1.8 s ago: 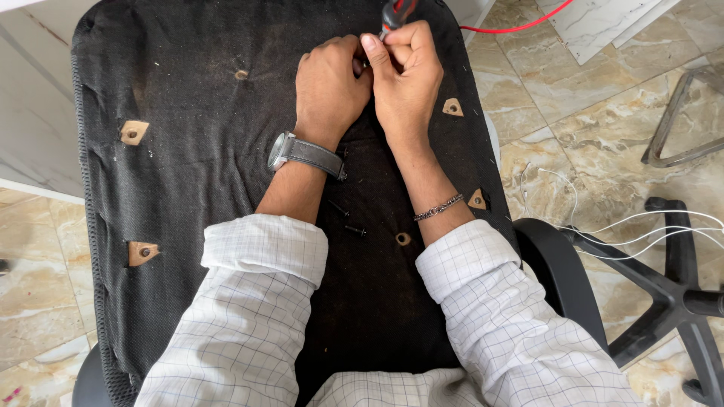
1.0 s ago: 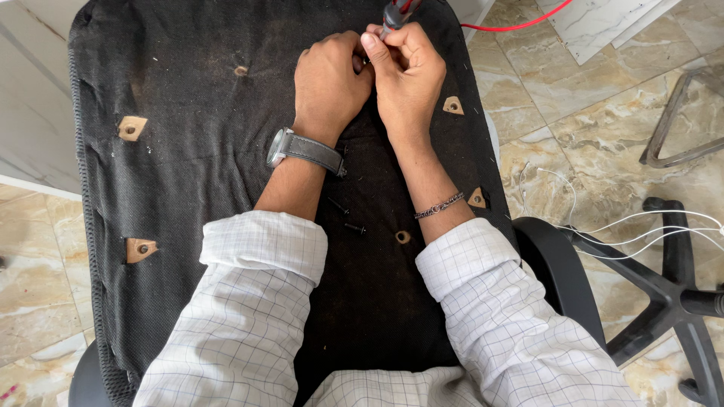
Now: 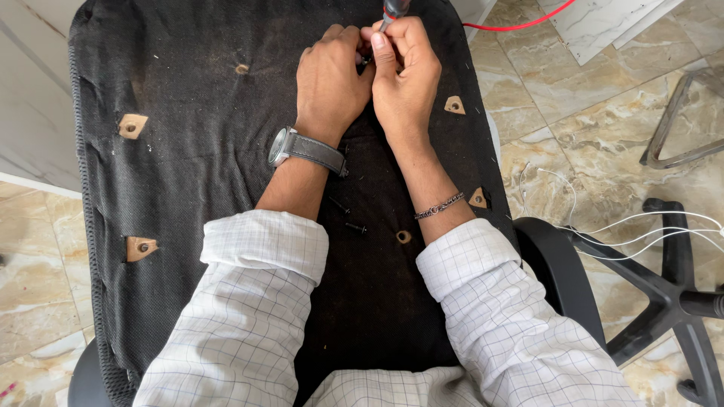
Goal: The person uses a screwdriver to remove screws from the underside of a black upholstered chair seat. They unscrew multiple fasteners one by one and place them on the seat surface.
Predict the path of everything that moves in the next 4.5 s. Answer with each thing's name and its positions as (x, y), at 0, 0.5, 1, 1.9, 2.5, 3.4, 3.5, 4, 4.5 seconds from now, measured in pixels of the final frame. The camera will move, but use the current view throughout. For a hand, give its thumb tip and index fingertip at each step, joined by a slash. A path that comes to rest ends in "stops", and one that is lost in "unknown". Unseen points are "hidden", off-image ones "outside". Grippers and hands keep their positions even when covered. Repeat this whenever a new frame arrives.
red and grey screwdriver: (395, 7) (394, 7) (390, 9) (395, 12) (418, 12) (477, 30) (489, 63) (487, 149) (490, 149)
long silver screw: hidden hidden hidden hidden (367, 54) (341, 83) (337, 87) (332, 228) hidden
left hand: (375, 58)/(360, 50) (370, 60)/(358, 48) (371, 59)/(359, 51) (361, 59)/(361, 49) (382, 53)/(367, 48) (367, 81)/(362, 72) (356, 95)/(354, 86) (356, 242)/(353, 209) (358, 226)/(362, 209)
right hand: (374, 34)/(373, 35) (367, 36)/(373, 48) (368, 35)/(377, 41) (374, 33)/(378, 35) (390, 24)/(385, 25) (394, 76)/(392, 75) (398, 107)/(396, 106) (407, 196)/(408, 194) (414, 192)/(415, 191)

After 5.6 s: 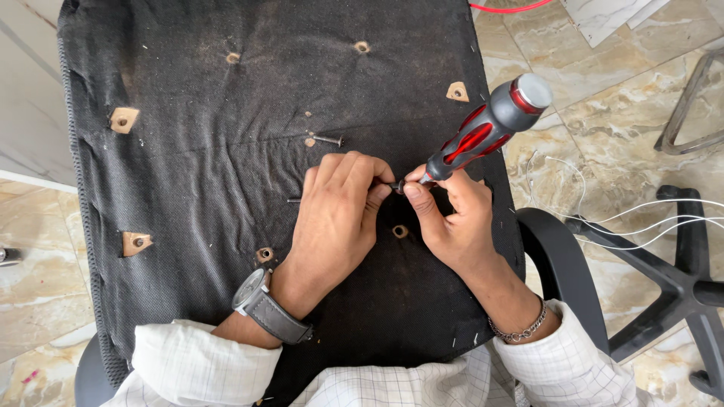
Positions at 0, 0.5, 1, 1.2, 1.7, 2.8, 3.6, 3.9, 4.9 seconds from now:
red and grey screwdriver: (481, 133) (496, 125) (592, 121) (538, 129) (570, 148) (590, 163) (557, 142) (519, 128) (620, 151)
black upholstered chair seat: (288, 179) (288, 179) (280, 171) (279, 172) (277, 170) (282, 167) (283, 169) (305, 166) (323, 175)
short black screw: (396, 187) (409, 181) (466, 177) (461, 178) (460, 181) (463, 179) (456, 180) (451, 176) (437, 163)
left hand: (385, 186)/(386, 181) (411, 181)/(412, 173) (462, 184)/(461, 176) (461, 185)/(461, 173) (459, 188)/(457, 179) (455, 189)/(458, 173) (451, 188)/(452, 176) (446, 189)/(454, 173) (433, 171)/(432, 160)
right hand: (405, 184)/(411, 179) (414, 179)/(421, 174) (488, 155)/(500, 153) (471, 162)/(483, 164) (487, 170)/(500, 171) (484, 166)/(492, 169) (476, 160)/(488, 160) (467, 161)/(480, 157) (525, 167)/(520, 172)

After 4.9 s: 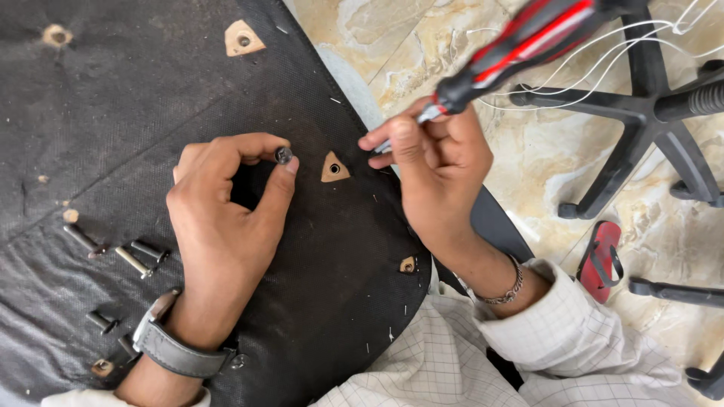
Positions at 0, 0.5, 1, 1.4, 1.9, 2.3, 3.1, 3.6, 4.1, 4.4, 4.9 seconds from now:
red and grey screwdriver: (520, 47) (476, 116) (423, 126) (408, 147) (410, 147) (380, 121) (406, 100) (346, 165) (352, 89) (367, 52) (381, 88)
black upholstered chair seat: (141, 232) (122, 232) (94, 239) (84, 246) stops
short black screw: (283, 155) (294, 176) (295, 179) (295, 182) (299, 185) hidden hidden hidden hidden hidden hidden
left hand: (290, 162)/(278, 149) (293, 189)/(290, 174) (294, 183)/(289, 170) (297, 188)/(289, 172) (297, 189)/(290, 174) (299, 203)/(295, 179) (313, 187)/(294, 176) (305, 186)/(290, 175) (308, 187)/(294, 174) stops
right hand: (400, 118)/(402, 119) (350, 152)/(345, 148) (312, 164)/(313, 165) (299, 178)/(303, 172) (299, 181)/(301, 175) (298, 184)/(301, 177) (299, 172)/(301, 165) (301, 187)/(284, 169) (295, 172)/(304, 158) (312, 158)/(302, 151) (320, 165)/(305, 147)

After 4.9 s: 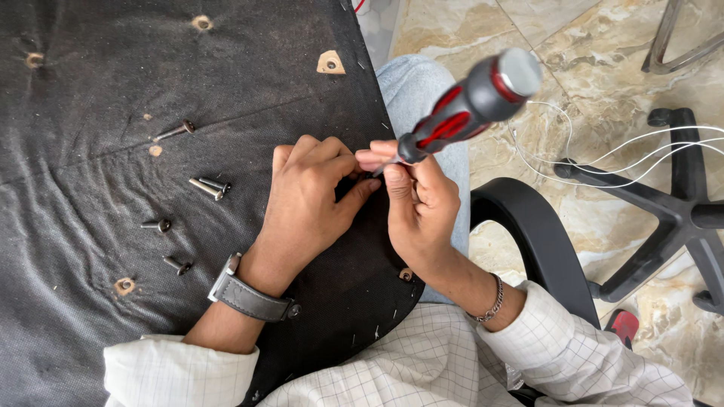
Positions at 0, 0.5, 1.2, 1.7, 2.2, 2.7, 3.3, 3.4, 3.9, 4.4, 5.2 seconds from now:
red and grey screwdriver: (455, 116) (437, 140) (448, 135) (450, 145) (444, 129) (440, 122) (447, 130) (450, 122) (414, 146) (412, 140) (445, 175)
right hand: (389, 164)/(380, 149) (376, 171)/(372, 160) (380, 167)/(375, 149) (373, 169)/(375, 159) (380, 165)/(375, 159) (378, 165)/(371, 155) (382, 165)/(368, 154) (385, 164)/(372, 150) (368, 172)/(366, 162) (369, 174)/(372, 165) (364, 173)/(372, 172)

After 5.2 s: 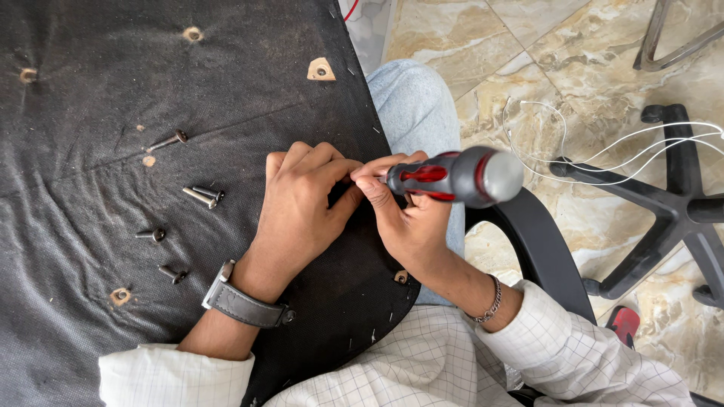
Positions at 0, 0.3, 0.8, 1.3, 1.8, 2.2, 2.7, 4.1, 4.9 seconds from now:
red and grey screwdriver: (439, 177) (413, 147) (394, 151) (404, 138) (456, 97) (434, 119) (389, 172) (431, 110) (399, 117)
right hand: (359, 177)/(367, 176) (364, 175)/(360, 161) (357, 180)/(358, 168) (359, 178)/(368, 166) (377, 166)/(377, 158) (376, 167)/(369, 153) (351, 184)/(354, 174) (369, 166)/(364, 155) (364, 169)/(359, 163)

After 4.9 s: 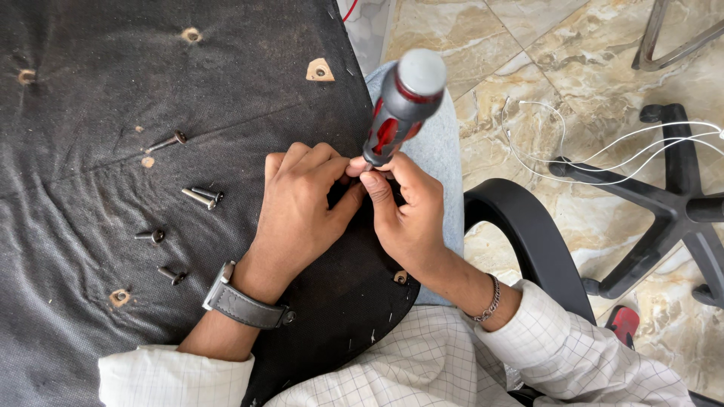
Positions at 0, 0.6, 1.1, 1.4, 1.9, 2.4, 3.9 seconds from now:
red and grey screwdriver: (395, 118) (397, 127) (397, 161) (399, 145) (406, 136) (414, 144) (400, 158)

